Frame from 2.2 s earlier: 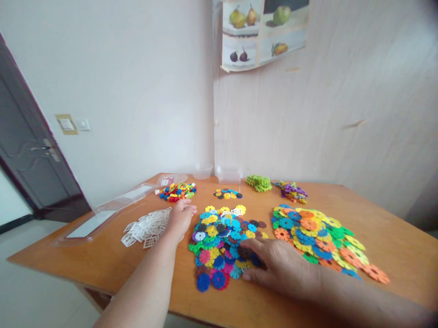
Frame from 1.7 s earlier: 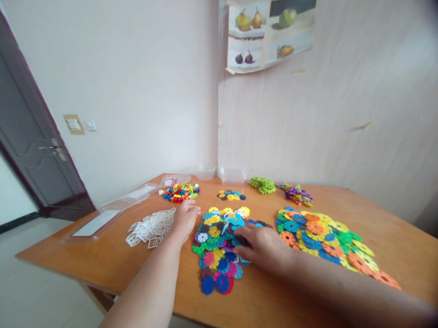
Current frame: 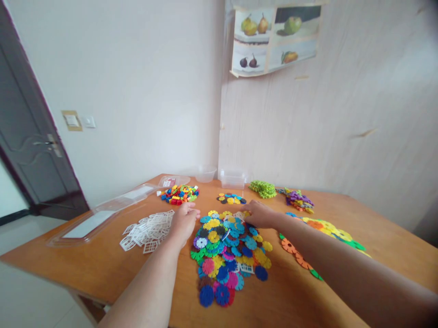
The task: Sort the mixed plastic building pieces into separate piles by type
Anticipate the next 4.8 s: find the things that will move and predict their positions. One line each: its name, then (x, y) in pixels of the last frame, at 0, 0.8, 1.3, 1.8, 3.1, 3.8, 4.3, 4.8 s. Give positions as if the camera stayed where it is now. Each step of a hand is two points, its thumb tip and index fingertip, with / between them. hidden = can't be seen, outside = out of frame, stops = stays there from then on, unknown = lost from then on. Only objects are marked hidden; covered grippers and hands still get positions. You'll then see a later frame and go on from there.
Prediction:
yellow flower disc: (245, 215) (267, 207) (316, 222) hidden hidden hidden hidden hidden
yellow flower disc: hidden hidden hidden hidden (259, 208) (325, 223) hidden hidden
right hand: (246, 220)/(241, 214) (269, 204)/(272, 207) (311, 213)/(319, 220) (299, 209)/(300, 213) (264, 205)/(262, 207) (323, 213)/(322, 218) (284, 211)/(283, 211) (247, 218)/(246, 214)

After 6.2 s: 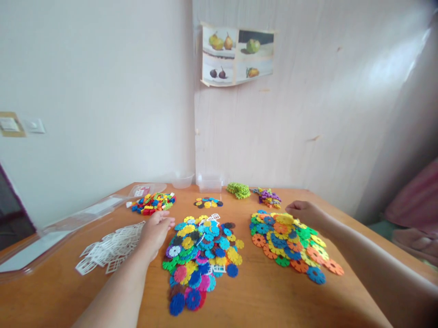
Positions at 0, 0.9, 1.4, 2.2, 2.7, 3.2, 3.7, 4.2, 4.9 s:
light blue flower disc: hidden (180, 227) (180, 227) (170, 217) (227, 204) hidden hidden hidden (296, 230)
left hand: (171, 219)/(170, 214) (173, 220)/(172, 215) (175, 236)/(185, 224) (171, 217)/(171, 212) (226, 207)/(226, 204) (303, 228)/(306, 229) (297, 232)/(300, 232) (236, 221)/(237, 220) (173, 233)/(173, 231)
right hand: (285, 210)/(288, 214) (239, 248)/(240, 253) (245, 251)/(247, 260) (286, 202)/(283, 205) (309, 191)/(305, 197) (297, 197)/(292, 202) (289, 202)/(284, 204) (285, 202)/(280, 205) (244, 261)/(251, 269)

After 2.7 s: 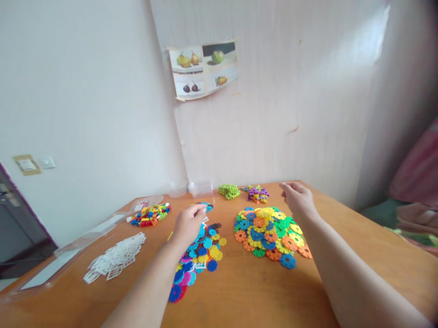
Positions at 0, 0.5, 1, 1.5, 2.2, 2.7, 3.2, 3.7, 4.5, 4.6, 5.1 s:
light blue flower disc: (208, 208) hidden hidden hidden (275, 223) stops
yellow flower disc: hidden hidden hidden hidden (181, 228) (181, 228) (180, 226) (180, 225) (246, 208) (255, 209) (261, 211)
left hand: (205, 211)/(208, 208) (277, 221)/(282, 221) (273, 225)/(277, 225) (214, 222)/(217, 221) (162, 241)/(164, 239) (180, 225)/(174, 228) (189, 213)/(185, 212) (188, 214)/(184, 213) (244, 207)/(243, 205) (252, 209)/(252, 207) (255, 210)/(255, 207)
right hand: (281, 185)/(281, 190) (275, 192)/(274, 197) (269, 197)/(267, 200) (263, 199)/(261, 201) (223, 258)/(232, 264) (224, 260)/(230, 263) (225, 260)/(230, 263) (225, 257)/(231, 260) (282, 184)/(277, 191) (281, 184)/(275, 192) (277, 188)/(273, 198)

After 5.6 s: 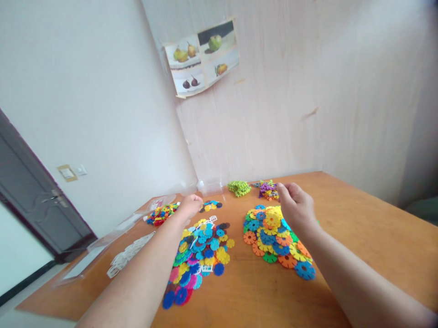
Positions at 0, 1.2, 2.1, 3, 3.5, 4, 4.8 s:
yellow flower disc: (203, 222) (200, 220) (203, 209) (280, 209) (272, 210) stops
left hand: (202, 205)/(203, 205) (201, 223)/(201, 220) (201, 208)/(201, 206) (278, 212)/(276, 207) (268, 211)/(266, 209) (269, 216)/(268, 213) (251, 217)/(252, 217)
right hand: (279, 186)/(278, 197) (268, 193)/(272, 203) (275, 187)/(275, 198) (292, 182)/(286, 188) (290, 184)/(285, 190) (290, 184)/(284, 190) (283, 186)/(280, 193)

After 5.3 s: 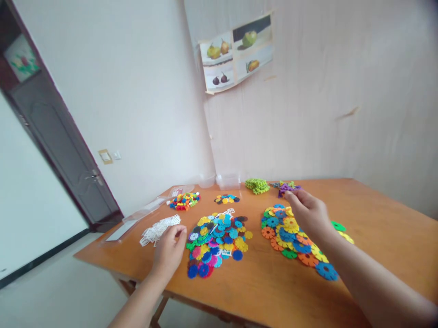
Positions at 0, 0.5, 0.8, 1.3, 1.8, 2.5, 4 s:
heap of small multicolored discs: (216, 241) (215, 244) (220, 240) (224, 238) (218, 240) stops
left hand: (186, 231)/(186, 232) (202, 274)/(193, 234) (217, 275)/(204, 228) (217, 255)/(205, 221) (180, 241)/(180, 248) (177, 242)/(169, 257) (179, 243)/(171, 258)
right hand: (287, 195)/(288, 205) (270, 212)/(277, 221) (269, 214)/(277, 224) (268, 216)/(277, 226) (263, 221)/(272, 231) (245, 219)/(244, 216) unknown

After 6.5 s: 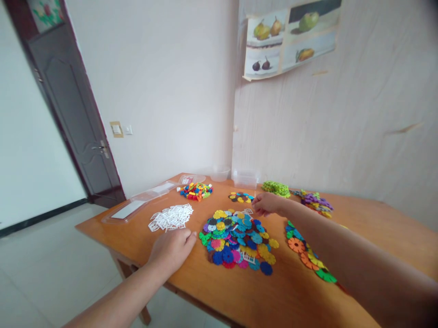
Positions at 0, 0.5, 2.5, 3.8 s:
dark flower disc: hidden (249, 223) (253, 205) (251, 201)
right hand: (253, 210)/(253, 208) (249, 227)/(247, 220) (247, 203)/(249, 204) (245, 190)/(245, 191)

